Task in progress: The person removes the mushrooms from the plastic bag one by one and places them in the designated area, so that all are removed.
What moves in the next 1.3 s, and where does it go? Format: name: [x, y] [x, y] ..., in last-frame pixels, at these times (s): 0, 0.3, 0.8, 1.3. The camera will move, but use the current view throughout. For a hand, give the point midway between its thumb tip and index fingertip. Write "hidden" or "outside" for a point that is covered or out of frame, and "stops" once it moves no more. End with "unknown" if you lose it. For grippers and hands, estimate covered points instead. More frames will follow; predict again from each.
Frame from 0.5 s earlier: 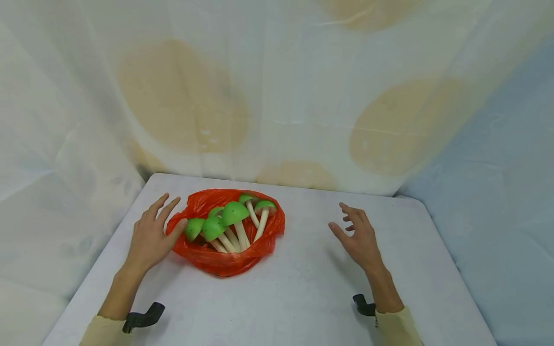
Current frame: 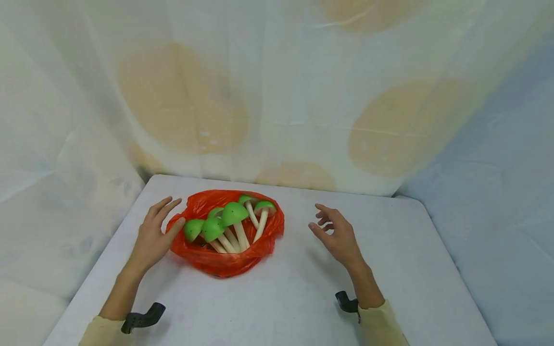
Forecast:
right hand: [312, 215] [302, 217] [286, 221] [269, 223]

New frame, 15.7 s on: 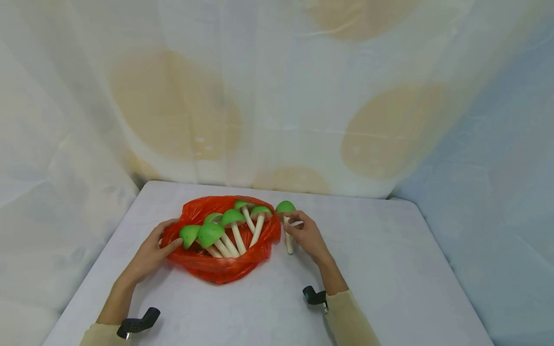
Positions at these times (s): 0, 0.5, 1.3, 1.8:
right hand: [285, 221] [276, 218] [267, 221] [264, 224]

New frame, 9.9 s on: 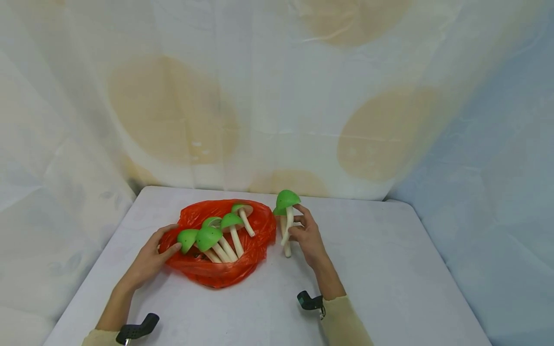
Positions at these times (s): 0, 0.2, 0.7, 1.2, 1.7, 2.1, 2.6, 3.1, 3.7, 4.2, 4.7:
green-capped toy mushroom: [289, 214] [291, 214] [295, 215] [298, 215] [299, 215] [301, 215] [303, 218] [304, 220] stops
right hand: [292, 216] [294, 216] [298, 217] [300, 216] [301, 216] [302, 216] [304, 218] [305, 222] stops

